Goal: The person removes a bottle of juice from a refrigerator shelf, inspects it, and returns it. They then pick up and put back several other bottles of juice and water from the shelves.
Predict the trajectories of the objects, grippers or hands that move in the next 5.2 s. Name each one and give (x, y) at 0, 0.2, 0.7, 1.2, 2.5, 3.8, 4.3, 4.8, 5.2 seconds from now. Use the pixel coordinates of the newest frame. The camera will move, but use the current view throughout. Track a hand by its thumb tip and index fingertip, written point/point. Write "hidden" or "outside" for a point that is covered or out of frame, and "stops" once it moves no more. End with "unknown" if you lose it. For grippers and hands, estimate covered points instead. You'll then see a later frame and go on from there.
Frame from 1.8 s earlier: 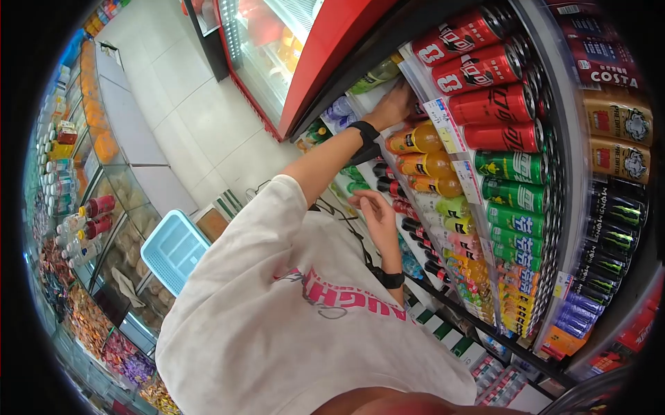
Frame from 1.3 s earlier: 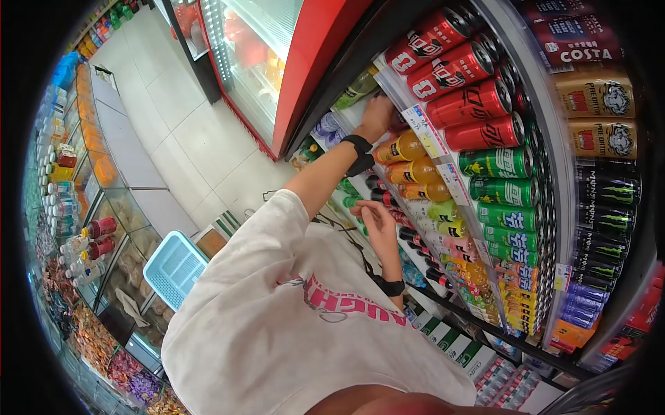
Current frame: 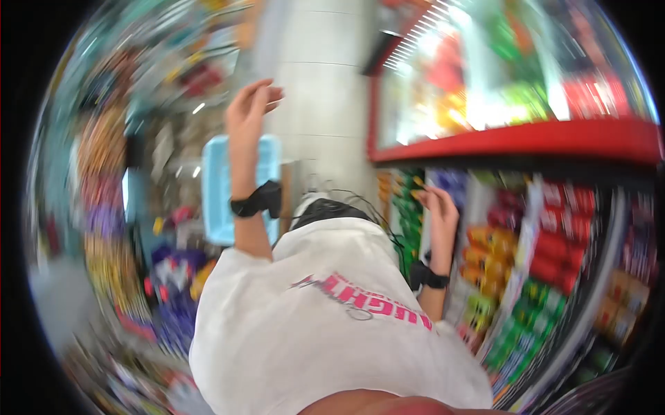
dark red juice bottle with yellow cap: (179, 217) (179, 217) (171, 225) (150, 213) (474, 193) (499, 207) (502, 203) stops
left hand: (265, 88)/(270, 81) (159, 148)/(157, 141) (164, 208)/(152, 226) (142, 202)/(132, 208) (481, 215)/(484, 196) (497, 216)/(504, 198) (503, 210)/(508, 192) (480, 227)/(487, 216) (278, 60)/(282, 56)
right hand: (432, 194)/(426, 189) (400, 174)/(392, 170) (355, 143)/(348, 142) (371, 147)/(363, 145) (455, 228)/(467, 208) (457, 256)/(454, 245) (462, 256)/(457, 245) (452, 250)/(446, 240) (401, 204)/(393, 199)

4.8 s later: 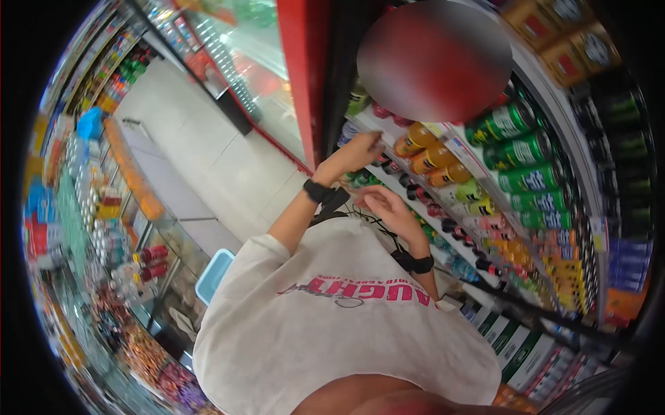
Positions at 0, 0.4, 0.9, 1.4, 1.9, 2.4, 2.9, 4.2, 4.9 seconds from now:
dark red juice bottle with yellow cap: (152, 254) (152, 254) (147, 256) (149, 256) (149, 251) (207, 205) (352, 173) (395, 122) (391, 125)
left hand: (383, 148)/(383, 133) (158, 223)/(159, 217) (140, 257)/(134, 262) (138, 255)/(130, 260) (135, 254)/(128, 257) (168, 197)/(162, 192) (356, 197)/(352, 149) (401, 131)/(397, 108) (390, 139)/(389, 123)
right hand: (370, 196)/(362, 193) (298, 212)/(295, 213) (241, 247)/(241, 246) (246, 242)/(247, 242) (256, 239)/(256, 239) (235, 223)/(233, 184) (347, 198)/(354, 172) (396, 200)/(393, 195) (383, 201)/(380, 196)

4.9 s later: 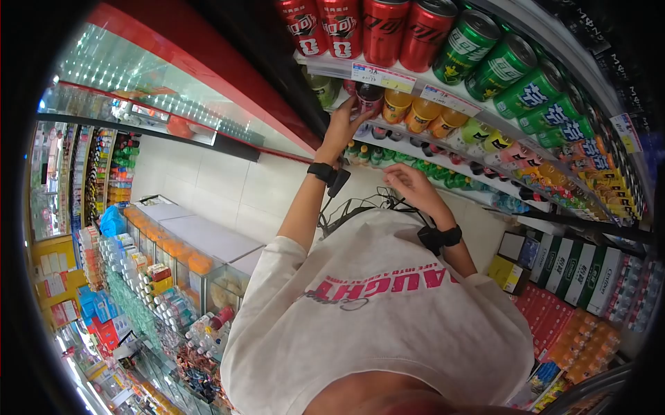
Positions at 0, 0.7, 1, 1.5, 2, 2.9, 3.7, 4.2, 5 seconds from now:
dark red juice bottle with yellow cap: (222, 316) (222, 316) (219, 321) (221, 317) (209, 312) (265, 205) (343, 119) (339, 98) (341, 95)
left hand: (371, 114)/(363, 99) (191, 281)/(194, 276) (206, 329)/(208, 335) (206, 322)/(206, 330) (194, 324)/(189, 329) (224, 227)/(225, 216) (345, 134)/(329, 106) (352, 105)/(328, 86) (347, 101)/(328, 94)
right hand: (389, 178)/(386, 174) (329, 197)/(327, 197) (297, 226)/(296, 224) (292, 247)/(293, 245) (291, 246)/(292, 245) (275, 248)/(263, 216) (384, 183)/(380, 174) (398, 180)/(395, 172) (382, 179)/(377, 171)

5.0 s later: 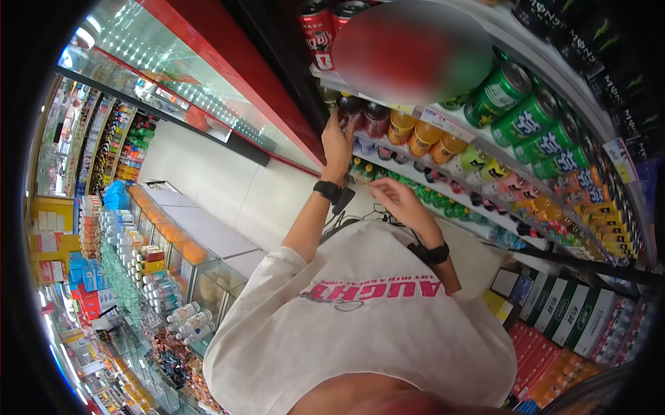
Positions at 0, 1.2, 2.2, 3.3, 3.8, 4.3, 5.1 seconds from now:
left hand: (354, 117)/(338, 108) (337, 184)/(341, 174) (327, 202)/(325, 193) (463, 251)/(463, 243) (491, 297)/(491, 288) (516, 336)/(516, 328) (557, 326)/(556, 319)
right hand: (376, 193)/(373, 186) (357, 206)/(356, 200) (380, 202)/(378, 196) (478, 283)/(476, 279) (501, 326)/(499, 321) outside/(556, 407) unknown

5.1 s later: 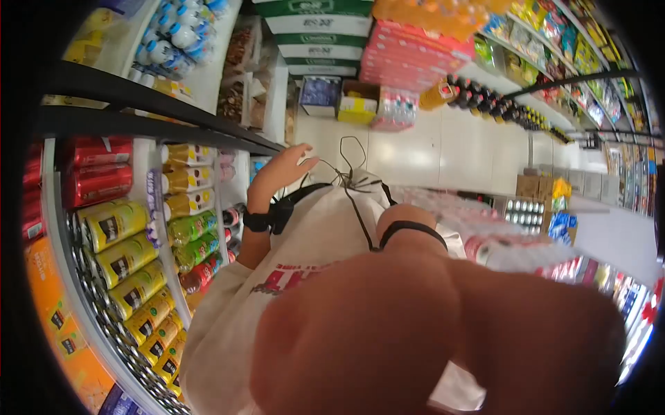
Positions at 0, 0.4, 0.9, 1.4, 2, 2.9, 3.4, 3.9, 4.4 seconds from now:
yellow juice bottle with white cap: hidden hidden hidden hidden hidden (178, 72) (210, 118) (301, 227) (304, 174)
left hand: (317, 162)/(310, 152) (280, 113)/(272, 115) (298, 144)/(290, 154) (312, 181)/(303, 187) (290, 215)/(281, 220) (323, 184)/(324, 199) (333, 219)/(329, 230) (326, 188)/(307, 241) (361, 151)/(322, 152)

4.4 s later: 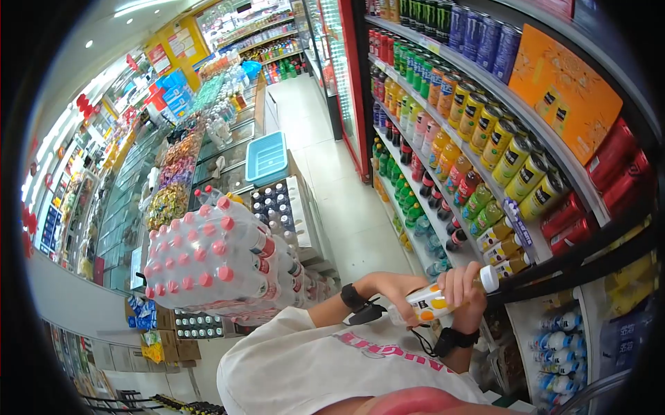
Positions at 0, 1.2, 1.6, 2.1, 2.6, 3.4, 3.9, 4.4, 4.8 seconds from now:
yellow juice bottle with white cap: (444, 297) (355, 197) (345, 202) (338, 203) (332, 207) (360, 210) (395, 224) (431, 240) (429, 247)
left hand: (411, 327)/(431, 315) (374, 219)/(366, 213) (366, 224)/(357, 215) (359, 224)/(353, 218) (356, 234)/(349, 223) (382, 250)/(373, 227) unknown
right hand: (472, 288)/(465, 285) (490, 390)/(476, 363) outside/(450, 402) outside/(426, 402) (368, 195)/(375, 176) (365, 214)/(363, 178) (404, 227)/(396, 186) (453, 247)/(438, 207) (429, 225)/(417, 209)

